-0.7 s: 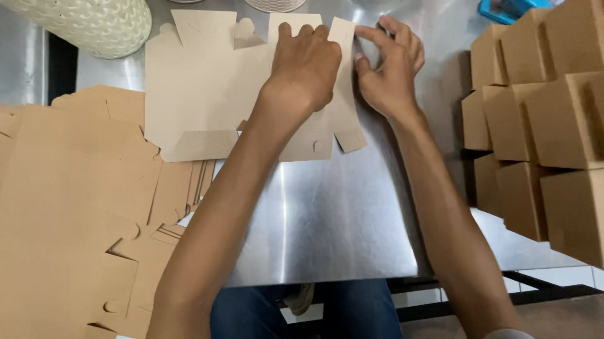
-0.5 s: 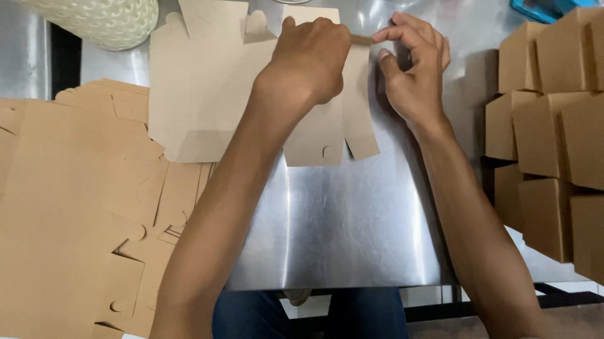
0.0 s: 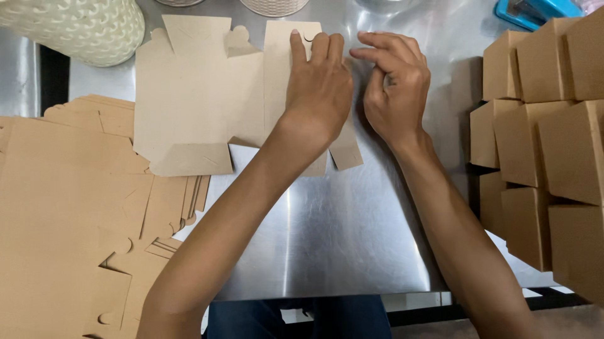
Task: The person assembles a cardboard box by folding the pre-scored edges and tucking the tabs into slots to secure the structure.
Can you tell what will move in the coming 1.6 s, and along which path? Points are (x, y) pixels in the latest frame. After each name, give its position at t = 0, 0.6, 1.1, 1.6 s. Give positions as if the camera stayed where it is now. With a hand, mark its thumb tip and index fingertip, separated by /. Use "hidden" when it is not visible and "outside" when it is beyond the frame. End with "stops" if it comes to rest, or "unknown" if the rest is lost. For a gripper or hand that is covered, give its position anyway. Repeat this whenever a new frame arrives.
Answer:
left hand: (338, 86)/(337, 68) (338, 96)/(341, 76) (345, 166)/(347, 70) (342, 135)/(333, 75)
right hand: (385, 67)/(353, 53) (372, 79)/(353, 33) (380, 69)/(363, 32) (378, 66)/(362, 34)

